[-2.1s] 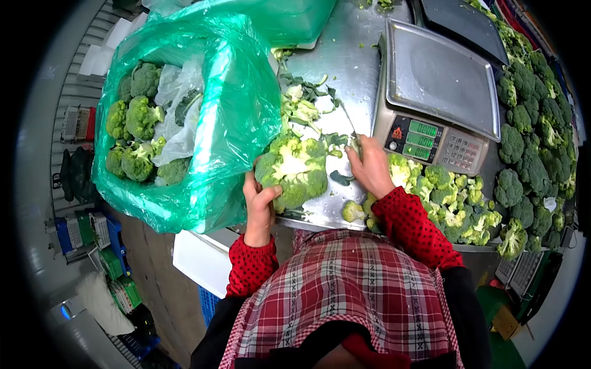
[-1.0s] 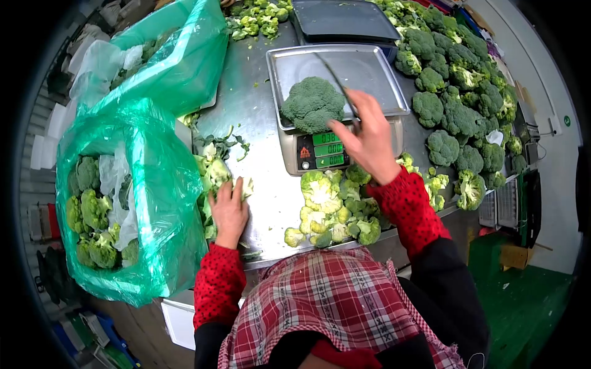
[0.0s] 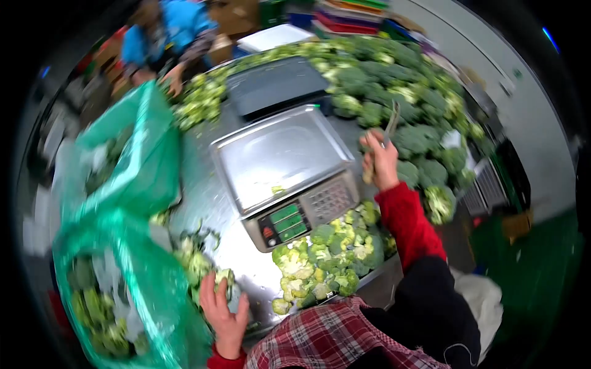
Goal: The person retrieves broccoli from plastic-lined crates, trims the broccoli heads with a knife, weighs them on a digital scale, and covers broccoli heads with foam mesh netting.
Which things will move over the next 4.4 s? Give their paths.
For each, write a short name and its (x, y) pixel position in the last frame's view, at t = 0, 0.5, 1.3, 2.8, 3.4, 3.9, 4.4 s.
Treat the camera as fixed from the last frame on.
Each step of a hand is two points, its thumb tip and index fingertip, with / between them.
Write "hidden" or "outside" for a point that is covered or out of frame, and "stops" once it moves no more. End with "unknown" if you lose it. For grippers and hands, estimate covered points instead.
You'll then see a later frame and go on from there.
curved knife with wooden handle: (388, 134) (299, 177) (255, 265) (234, 288) (227, 282) (221, 289) (222, 272)
broccoli head: (98, 309) (98, 309) (95, 300) (211, 299) stops
left hand: (241, 296)/(224, 281) (152, 322)/(132, 308) (105, 303)/(83, 299) (212, 293)/(200, 304) (217, 293)/(200, 303) (199, 298)/(197, 304) (194, 300)/(196, 295)
right hand: (369, 134)/(372, 132) (294, 180)/(300, 168) (268, 284)/(266, 276) (256, 296)/(252, 290) (243, 291)/(242, 287) (242, 292)/(237, 287) (234, 286)/(227, 285)

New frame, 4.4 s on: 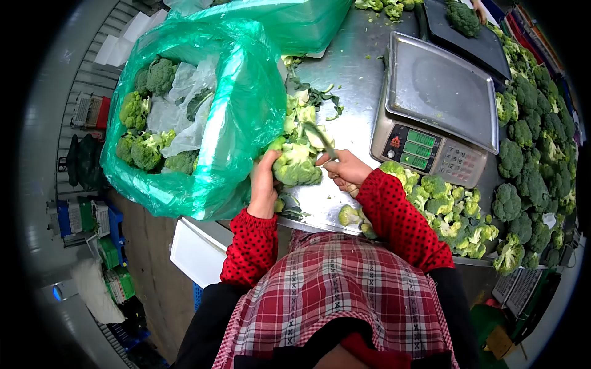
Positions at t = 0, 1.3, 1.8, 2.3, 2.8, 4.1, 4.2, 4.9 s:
curved knife with wooden handle: (325, 145) (459, 174) (467, 104) (434, 67) (366, 71) (519, 185) (535, 178) (458, 144)
broccoli head: (295, 161) (437, 93) (435, 90) (369, 99) (339, 124) (538, 153) (547, 155) hidden
left hand: (277, 151)/(280, 148) (335, 161)/(338, 144) (402, 142)/(397, 94) (367, 124)/(345, 75) (331, 147)/(318, 106) (355, 194)/(357, 173) (338, 193)/(340, 170) (175, 98)/(162, 92)
right hand: (325, 166)/(318, 160) (438, 183)/(437, 177) (449, 100)/(456, 100) (404, 92)/(412, 79) (360, 108)/(363, 102) (545, 179)/(530, 162) (548, 171)/(534, 158) (437, 146)/(433, 138)

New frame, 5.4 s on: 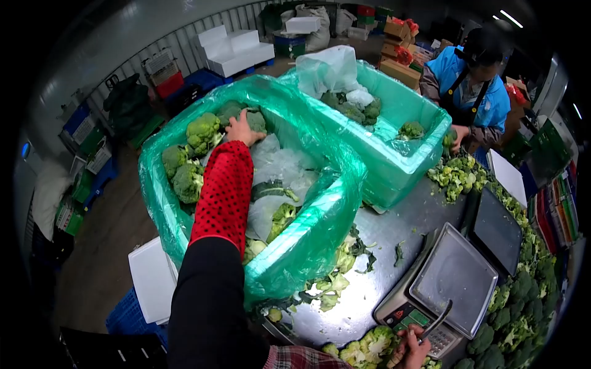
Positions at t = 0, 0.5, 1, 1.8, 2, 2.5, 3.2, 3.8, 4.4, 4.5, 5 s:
curved knife with wooden handle: (432, 327) (397, 293) (379, 306) (339, 324) (334, 320) (342, 299) (324, 330) (334, 309) (378, 311) (394, 314) (482, 305)
broccoli head: (251, 123) (248, 132) (329, 318) (318, 324) (311, 324) (305, 317) (312, 326) (297, 324) (338, 318) (348, 320) (449, 286)
left hand: (262, 137)/(244, 110) (219, 123)/(235, 120) (330, 330)/(325, 300) (311, 327)/(317, 316) (306, 326)/(311, 311) (301, 326)/(303, 301) (309, 336)/(311, 308) (299, 336)/(292, 311) (329, 349)/(334, 314) (333, 343)/(339, 311) (324, 334)/(328, 316)
right hand: (411, 331)/(412, 328) (366, 326)/(374, 311) (353, 325)/(362, 309) (350, 321)/(345, 304) (349, 321)/(344, 306) (349, 318)/(346, 303) (350, 328)/(343, 314) (354, 319)/(351, 306) (348, 325)/(352, 312) (380, 321)/(374, 318) (466, 305)/(471, 302)

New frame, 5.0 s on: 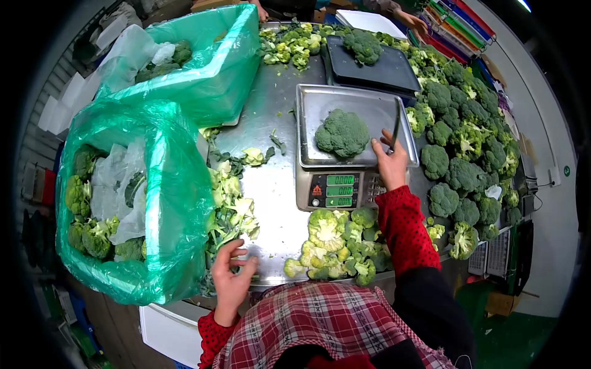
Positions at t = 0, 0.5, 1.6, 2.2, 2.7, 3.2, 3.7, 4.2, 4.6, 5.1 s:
curved knife with wooden handle: (395, 129) (391, 122) (427, 147) (361, 184) (319, 213) (280, 237) (230, 246) (283, 216) (245, 212) (253, 199)
broccoli head: (97, 238) (97, 238) (97, 238) (99, 240) (103, 239) (101, 235) (216, 246) (218, 253) (245, 252) (250, 262)
left hand: (253, 260)/(241, 243) (261, 267)/(254, 250) (204, 261)/(190, 238) (93, 234)/(79, 235) (106, 234)/(86, 232) (97, 240)/(79, 239) (206, 253)/(181, 230) (212, 262)/(185, 241) (257, 266)/(221, 234) (253, 275)/(227, 237)
right hand: (374, 139)/(381, 134) (367, 147)/(384, 125) (418, 144)/(426, 135) (345, 206)/(347, 191) (311, 238)/(312, 222) (290, 251)/(284, 243) (259, 230)/(236, 214) (288, 223)/(281, 216) (245, 243)/(246, 223) (250, 228)/(250, 229)

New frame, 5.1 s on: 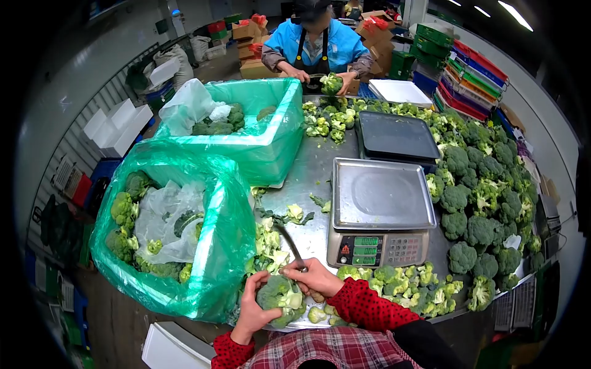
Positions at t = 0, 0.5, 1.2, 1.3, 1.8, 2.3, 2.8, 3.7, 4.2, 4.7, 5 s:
curved knife with wooden handle: (292, 247) (300, 258) (374, 263) (379, 266) (330, 284) (327, 296) (388, 208) (374, 230) (374, 278) (423, 268) (417, 284)
broccoli head: (281, 299) (269, 288) (349, 196) (357, 196) (356, 202) (356, 202) (356, 202) (328, 240) (360, 207) stops
left hand: (282, 307)/(266, 273) (260, 296)/(254, 266) (359, 214)/(373, 202) (368, 215)/(381, 205) (292, 290)/(285, 271) (310, 287)/(312, 272) (304, 293)/(305, 279) (324, 232)/(319, 222) (360, 224)/(362, 199) (332, 263)/(331, 244) (318, 317)/(317, 302)
right hand: (286, 269)/(285, 271) (295, 281)/(300, 288) (349, 280)/(348, 272) (357, 282)/(354, 276) (323, 303)/(323, 296) (325, 315)/(325, 304) (363, 233)/(376, 214) (367, 228)/(354, 241) (361, 294)/(357, 292) (410, 282)/(415, 274) (381, 333)/(390, 312)

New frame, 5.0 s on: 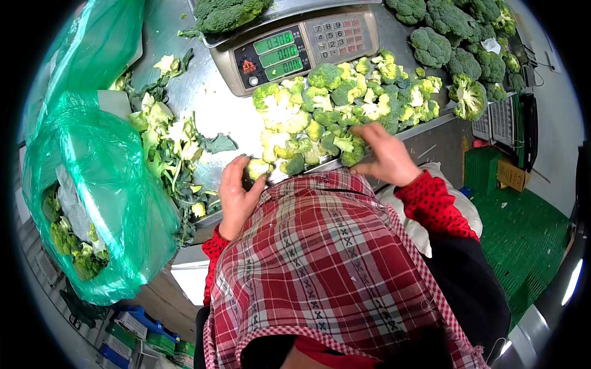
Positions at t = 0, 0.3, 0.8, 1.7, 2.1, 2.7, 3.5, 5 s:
curved knife with wooden handle: (382, 84) (380, 107) (349, 120) (360, 131) (341, 116) (392, 54) (424, 71) (444, 107)
small broccoli floret: (350, 149) (344, 130) (308, 140) (313, 145) stops
left hand: (261, 176)/(247, 158) (281, 162)/(270, 135) (290, 146)/(301, 133) (299, 157)/(295, 134) (291, 162)/(285, 141) (283, 163)/(276, 144) (277, 156)/(270, 139) (264, 171)/(258, 160)
right hand: (355, 168)/(356, 133) (356, 125)/(356, 126) (329, 145)/(326, 148) (348, 138)/(349, 125) (342, 152)/(346, 132) (392, 77)/(399, 64) (405, 76)/(406, 76) (435, 120)/(439, 112)

